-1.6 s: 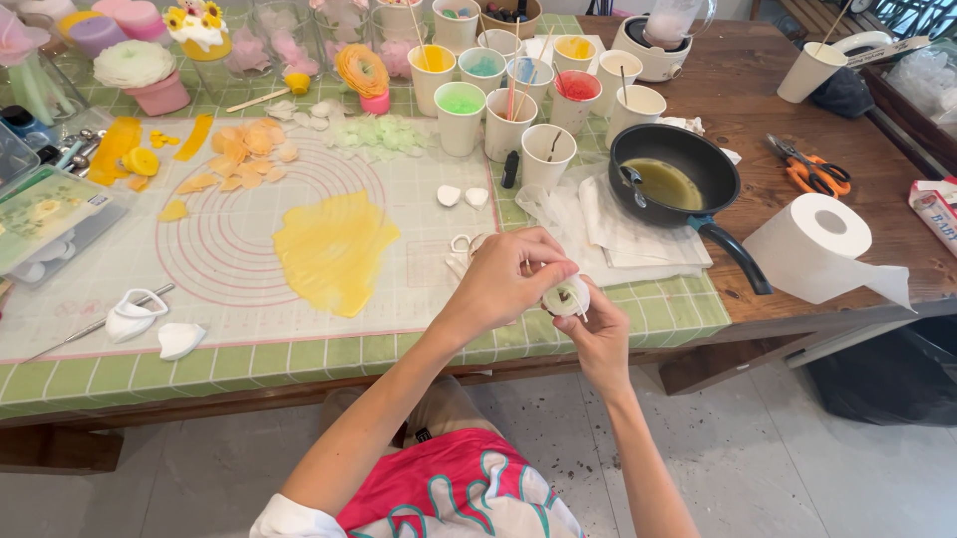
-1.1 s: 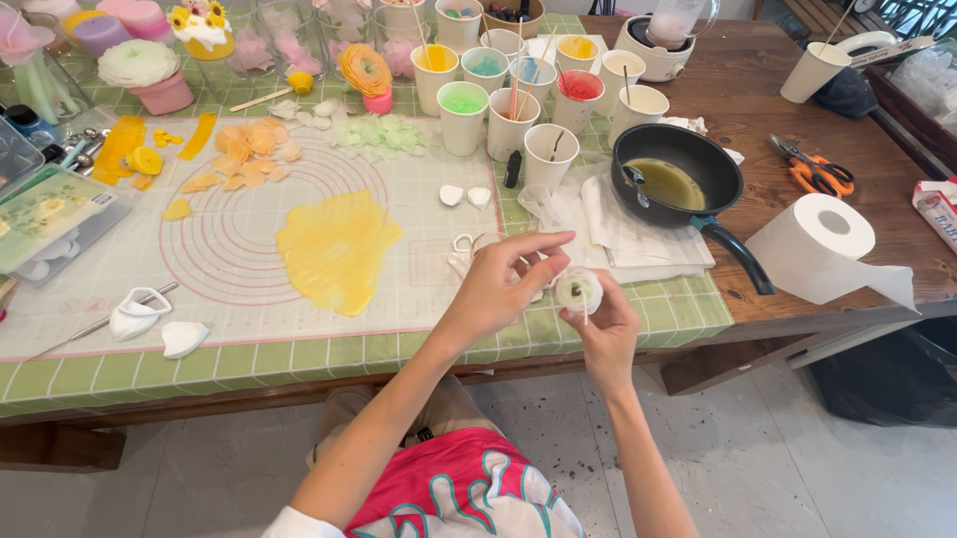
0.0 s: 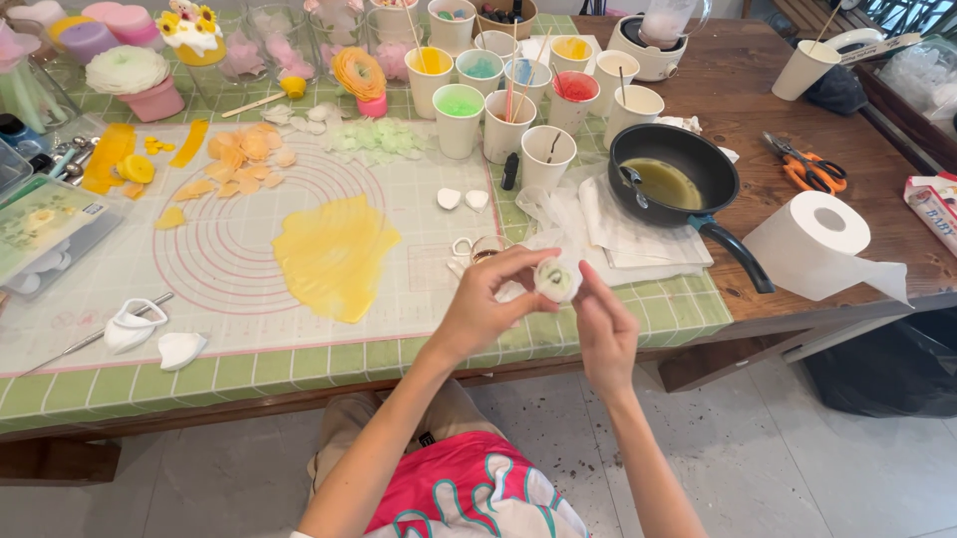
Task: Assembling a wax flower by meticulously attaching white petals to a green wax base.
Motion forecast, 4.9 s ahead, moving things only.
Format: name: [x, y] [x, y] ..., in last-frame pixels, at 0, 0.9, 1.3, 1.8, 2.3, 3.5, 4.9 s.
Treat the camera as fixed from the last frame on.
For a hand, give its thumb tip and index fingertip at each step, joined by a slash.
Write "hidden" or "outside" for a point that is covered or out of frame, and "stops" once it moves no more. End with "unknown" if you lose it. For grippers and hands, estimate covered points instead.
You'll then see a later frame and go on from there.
white wax flower with green stem: [556, 278] [556, 290] [556, 289] [541, 270] [539, 275] [562, 280] [448, 162]
left hand: [550, 308]/[558, 254] [525, 302]/[552, 264] [535, 307]/[556, 266] [551, 306]/[545, 232] [550, 306]/[548, 250] [573, 312]/[564, 250] [429, 175]/[445, 158]
right hand: [587, 301]/[584, 264] [576, 295]/[567, 277] [583, 297]/[570, 267] [547, 296]/[567, 258] [554, 294]/[560, 275] [559, 292]/[573, 256] [587, 249]/[586, 240]

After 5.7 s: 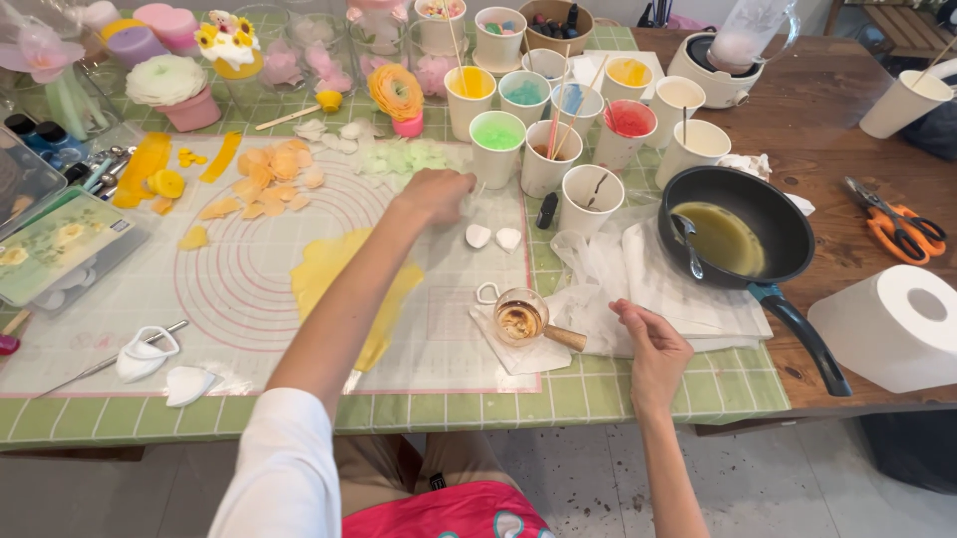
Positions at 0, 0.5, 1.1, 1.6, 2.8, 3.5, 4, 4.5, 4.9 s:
white wax flower with green stem: [465, 200] [463, 201] [449, 215] stops
small glass cup with wooden handle: [520, 318] [520, 318] [520, 318] [520, 318] [520, 318] [509, 319] [530, 318] [540, 288] [533, 285]
small folded white tissue: [525, 351] [525, 351] [525, 351] [525, 351] [525, 351] [525, 351] [518, 362] [534, 326] [530, 319]
left hand: [450, 209]/[467, 190] [447, 214]/[459, 181] [372, 294]/[371, 275] [273, 344]/[259, 330] [290, 344]/[277, 330] [467, 312]/[456, 287] [495, 283]/[495, 258] [513, 255]/[511, 231] [500, 254]/[502, 238]
right hand: [629, 312]/[624, 304] [630, 314]/[631, 302] [623, 303]/[628, 298] [594, 296]/[585, 264] [612, 280]/[608, 262] [554, 341]/[555, 325] [575, 341]/[579, 326] [586, 311]/[590, 299] [575, 304]/[581, 295]

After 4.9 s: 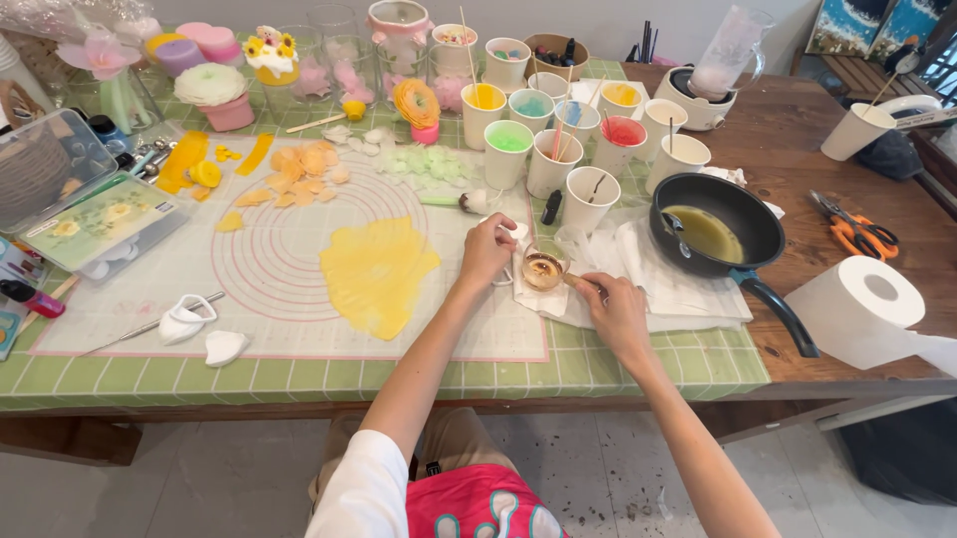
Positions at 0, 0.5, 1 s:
left hand: [510, 245]/[513, 230] [350, 266]/[347, 253] [354, 334]/[354, 320]
right hand: [580, 284]/[585, 278] [576, 284]/[589, 265] [481, 309]/[470, 282]

